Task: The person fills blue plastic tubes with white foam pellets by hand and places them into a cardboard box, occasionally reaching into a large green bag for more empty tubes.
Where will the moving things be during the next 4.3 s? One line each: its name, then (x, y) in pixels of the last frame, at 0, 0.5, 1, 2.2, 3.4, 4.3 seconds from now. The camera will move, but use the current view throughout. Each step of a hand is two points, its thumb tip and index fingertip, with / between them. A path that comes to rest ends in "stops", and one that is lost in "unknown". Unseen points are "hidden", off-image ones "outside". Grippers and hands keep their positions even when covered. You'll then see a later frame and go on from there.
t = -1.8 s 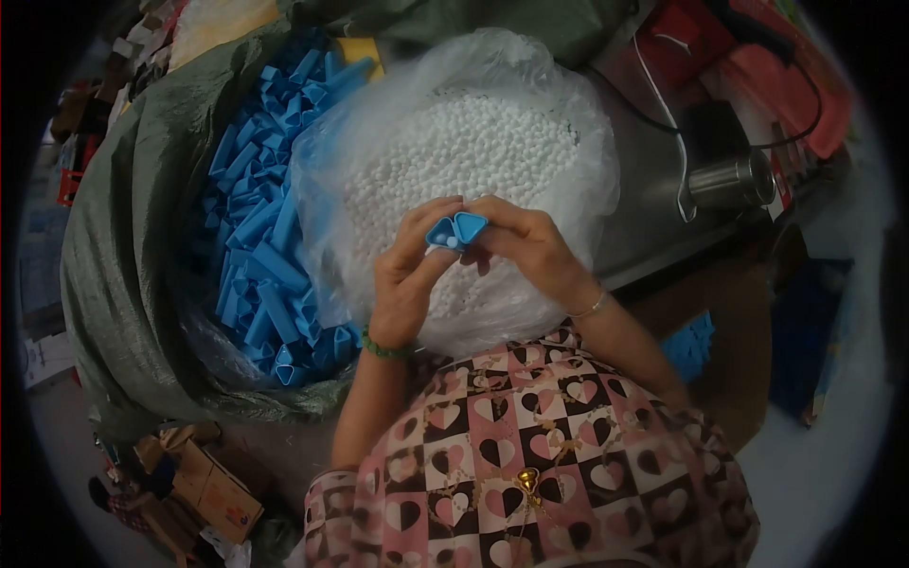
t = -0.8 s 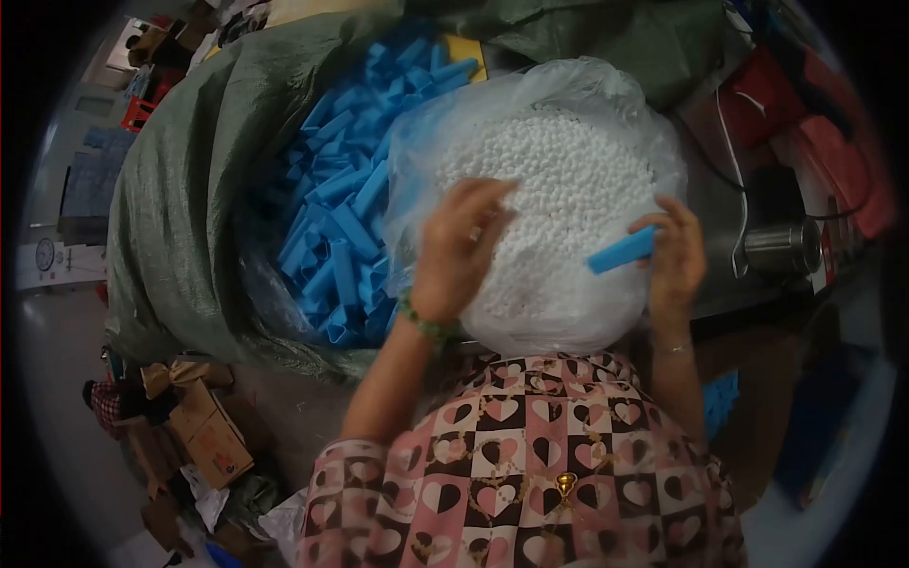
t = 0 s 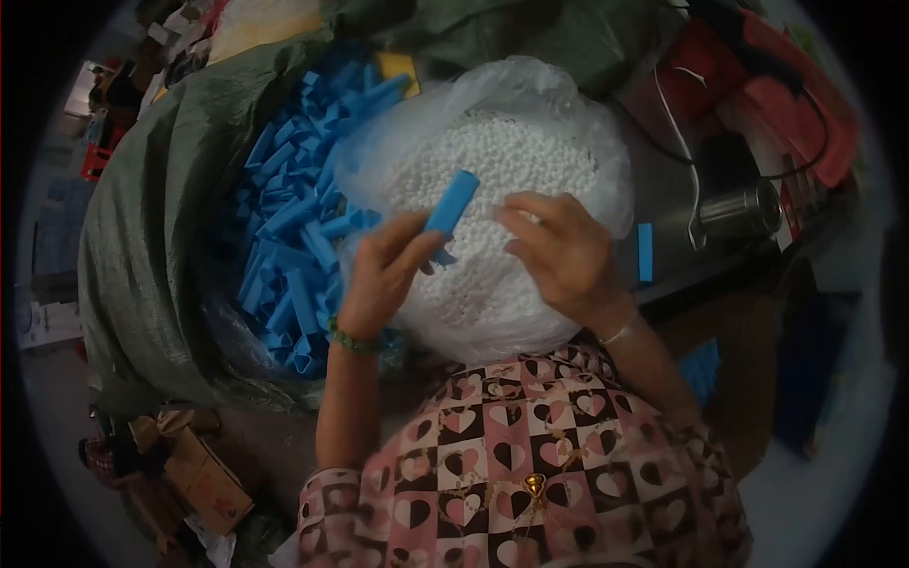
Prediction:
blue triangular plastic tube: (449, 207) (493, 243) (504, 231) (505, 239) (479, 256) (627, 225)
left hand: (435, 240)/(444, 217) (480, 247)/(492, 240) (460, 269)/(452, 247) (479, 259)/(485, 229) (475, 285)/(472, 231) (359, 222)/(357, 192)
right hand: (517, 239)/(502, 212) (509, 247)/(500, 232) (529, 233)/(514, 218) (501, 260)/(491, 231) (513, 250)/(473, 244) (637, 205)/(636, 186)

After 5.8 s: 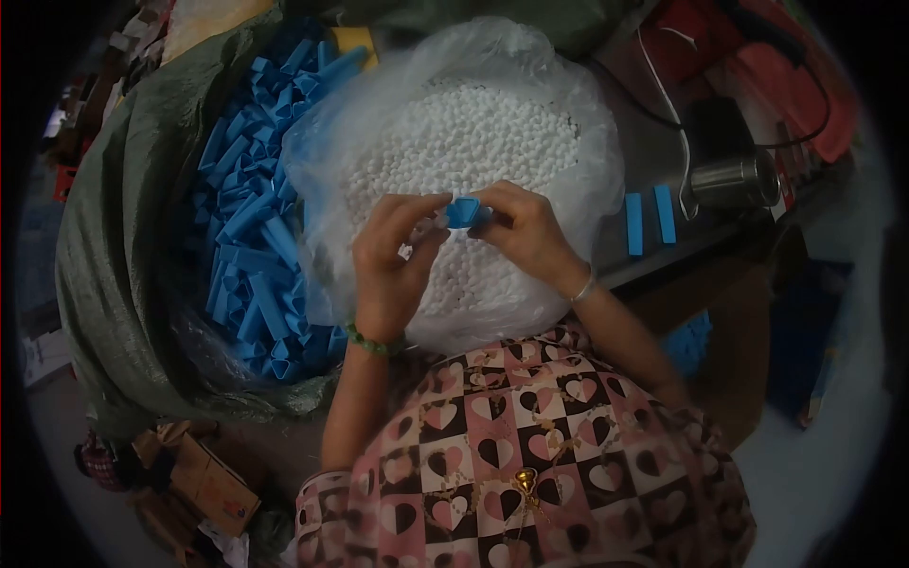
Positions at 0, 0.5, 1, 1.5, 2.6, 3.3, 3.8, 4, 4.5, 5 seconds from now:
blue triangular plastic tube: (467, 213) (470, 222) (468, 238) (499, 201) (655, 212) stops
blue triangular plastic tube: hidden hidden hidden hidden (448, 236) (463, 221) (469, 220) (471, 223) (472, 236) (472, 245)
left hand: (438, 231)/(445, 198) (453, 248)/(454, 200) (464, 257)/(475, 215) (460, 230)/(453, 182) (423, 245)/(438, 231) (443, 253)/(431, 225) (448, 244)/(455, 210) (452, 245)/(461, 207) (475, 261)/(479, 219) (459, 268)/(473, 227)
right hand: (474, 230)/(468, 205) (476, 239)/(467, 211) (479, 228)/(455, 237) (480, 213)/(466, 181) (469, 237)/(440, 218) (476, 230)/(476, 218) (478, 237)/(477, 216) (477, 240)/(477, 214) (474, 249)/(474, 219) (497, 249)/(462, 239)

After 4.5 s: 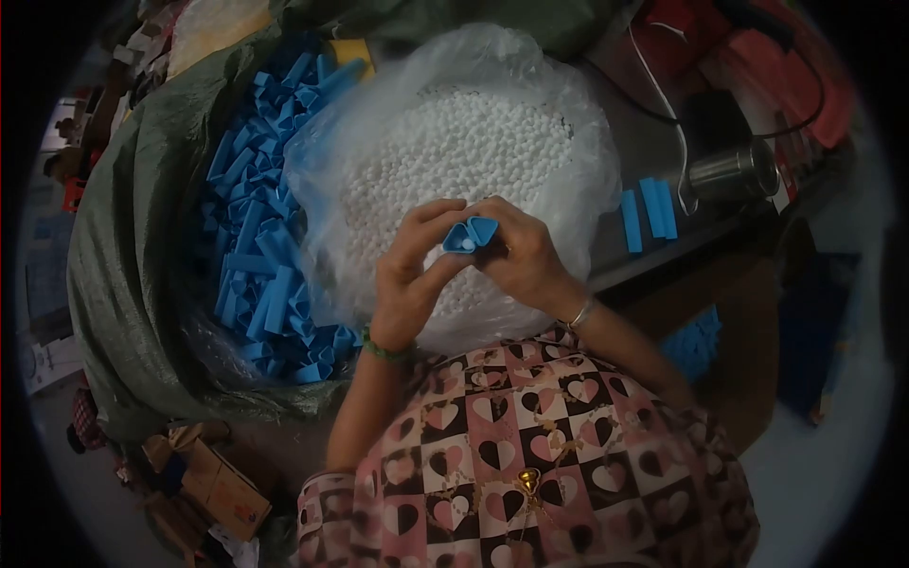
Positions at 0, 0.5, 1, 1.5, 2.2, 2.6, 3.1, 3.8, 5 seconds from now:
blue triangular plastic tube: (466, 237) (466, 246) (457, 223) (637, 213) (603, 235) stops
blue triangular plastic tube: hidden hidden hidden hidden (454, 264) (485, 234) (471, 222) (469, 232) (487, 230)
left hand: (467, 261)/(469, 219) (450, 267)/(462, 227) (459, 245)/(457, 200) (282, 293)/(269, 266) (426, 234)/(451, 220) (446, 282)/(436, 238) (436, 249)/(432, 221) (453, 255)/(447, 217) (443, 253)/(433, 207)
right hand: (466, 249)/(465, 220) (483, 247)/(452, 240) (453, 214)/(437, 216) (636, 175)/(638, 172) (450, 263)/(428, 236) (501, 235)/(508, 228) (468, 240)/(461, 214) (468, 247)/(463, 222) (476, 216)/(465, 186)

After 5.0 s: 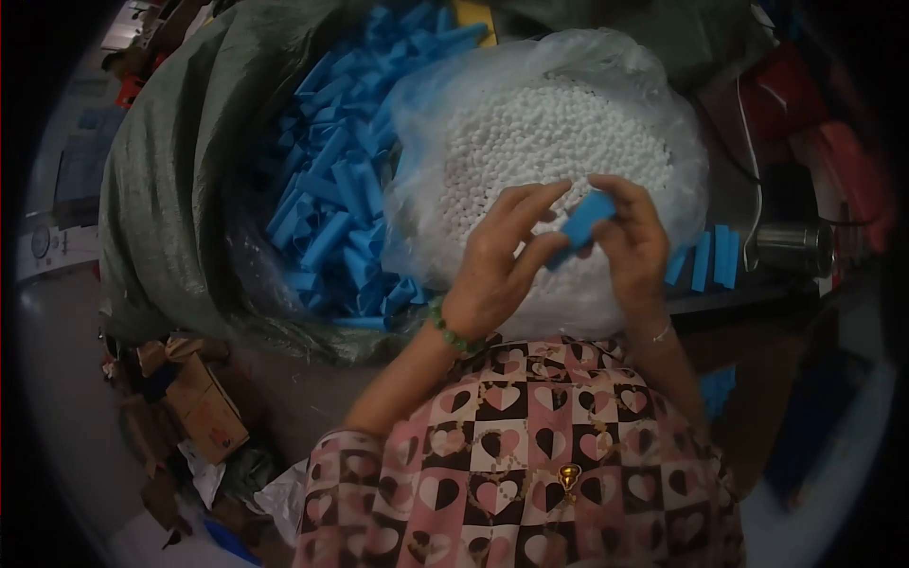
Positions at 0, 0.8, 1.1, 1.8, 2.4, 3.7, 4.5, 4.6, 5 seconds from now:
blue triangular plastic tube: (579, 227) (719, 263) stops
blue triangular plastic tube: hidden (517, 194) (581, 216) (572, 213) (574, 219) (583, 205) (580, 240) (579, 239) (587, 229)
left hand: (555, 235)/(561, 188) (504, 226)/(495, 191) (531, 250)/(529, 206) (548, 235)/(550, 203) (552, 235)/(567, 212) (530, 236)/(519, 182) (570, 257)/(591, 221) (572, 254)/(591, 220) (554, 232)/(569, 196)
right hand: (600, 211)/(592, 179) (549, 247)/(553, 222) (582, 235)/(590, 219) (565, 231)/(566, 208) (569, 230)/(570, 204) (596, 215)/(589, 183) (591, 232)/(560, 227) (588, 229)/(560, 225) (609, 220)/(602, 189)

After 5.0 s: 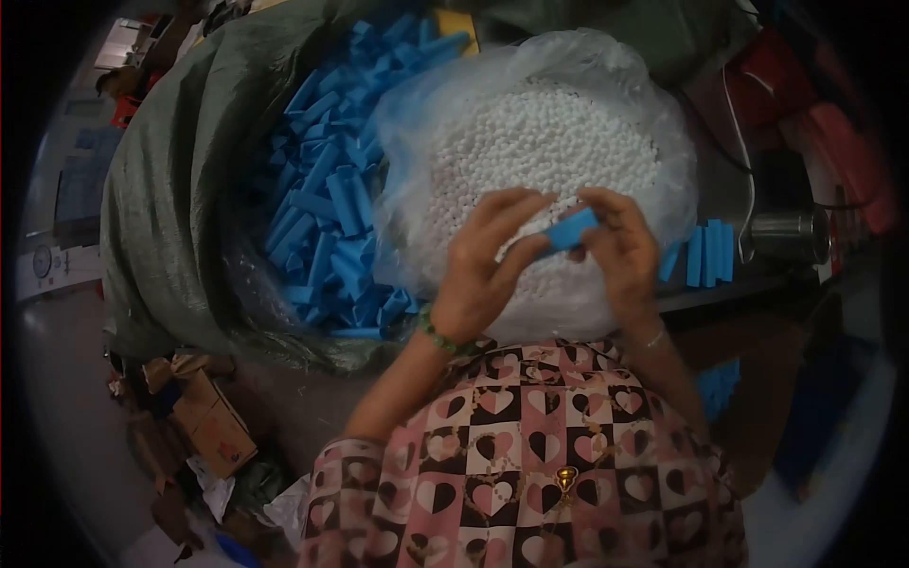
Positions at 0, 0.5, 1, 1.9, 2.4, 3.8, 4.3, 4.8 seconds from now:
blue triangular plastic tube: (568, 231) (712, 244) (712, 250) (712, 250) (712, 250) (712, 250) hidden hidden
blue triangular plastic tube: hidden hidden (533, 238) (559, 217) (560, 227) (553, 219) (711, 248) (714, 255)
blue triangular plastic tube: hidden hidden hidden hidden hidden hidden (327, 155) (536, 211)
left hand: (536, 236)/(548, 200) (349, 187)/(311, 159) (492, 202)/(529, 201) (532, 235)/(530, 204) (532, 237)/(548, 201) (553, 240)/(553, 201) (330, 172)/(327, 153) (520, 199)/(511, 199)
right hand: (590, 221)/(583, 191) (715, 210)/(721, 200) (543, 245)/(538, 207) (552, 234)/(551, 207) (552, 238)/(551, 210) (552, 218)/(539, 211) (709, 218)/(717, 206) (551, 234)/(559, 216)

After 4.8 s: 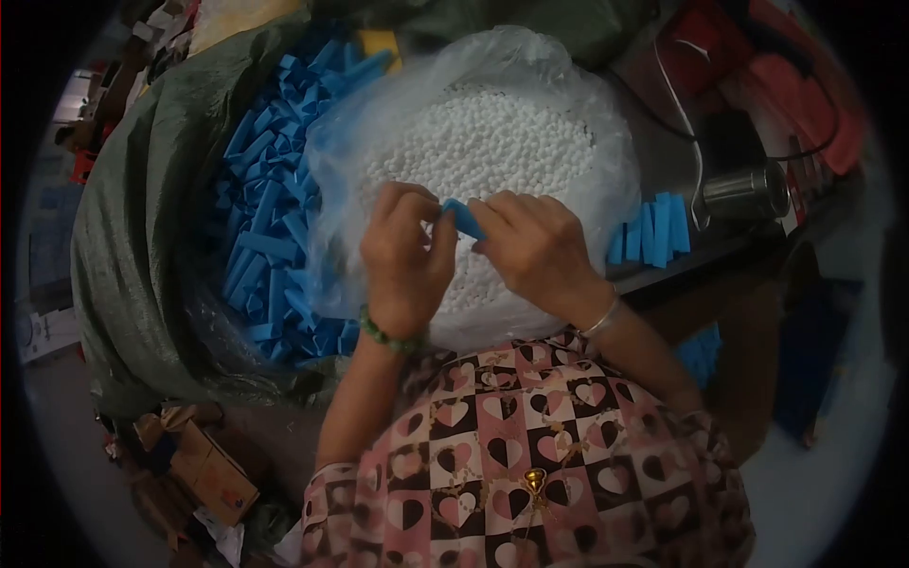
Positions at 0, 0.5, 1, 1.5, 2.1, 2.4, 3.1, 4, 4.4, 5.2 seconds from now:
blue triangular plastic tube: (463, 219) (503, 229) (487, 222) (493, 224) (484, 228) (486, 227) (488, 238) (492, 242) (491, 246) (555, 210)
left hand: (445, 210)/(435, 212) (453, 277)/(447, 245) (457, 251)/(450, 216) (459, 240)/(472, 199) (460, 245)/(475, 215) (462, 244)/(475, 209) (474, 243)/(476, 220) (483, 261)/(491, 222) (490, 264)/(498, 224) (389, 224)/(400, 184)
right hand: (484, 239)/(488, 220) (530, 233)/(530, 234) (496, 235)/(490, 209) (495, 238)/(489, 208) (495, 233)/(489, 207) (496, 236)/(490, 212) (491, 249)/(487, 223) (491, 256)/(487, 221) (507, 237)/(484, 240) (556, 202)/(560, 166)

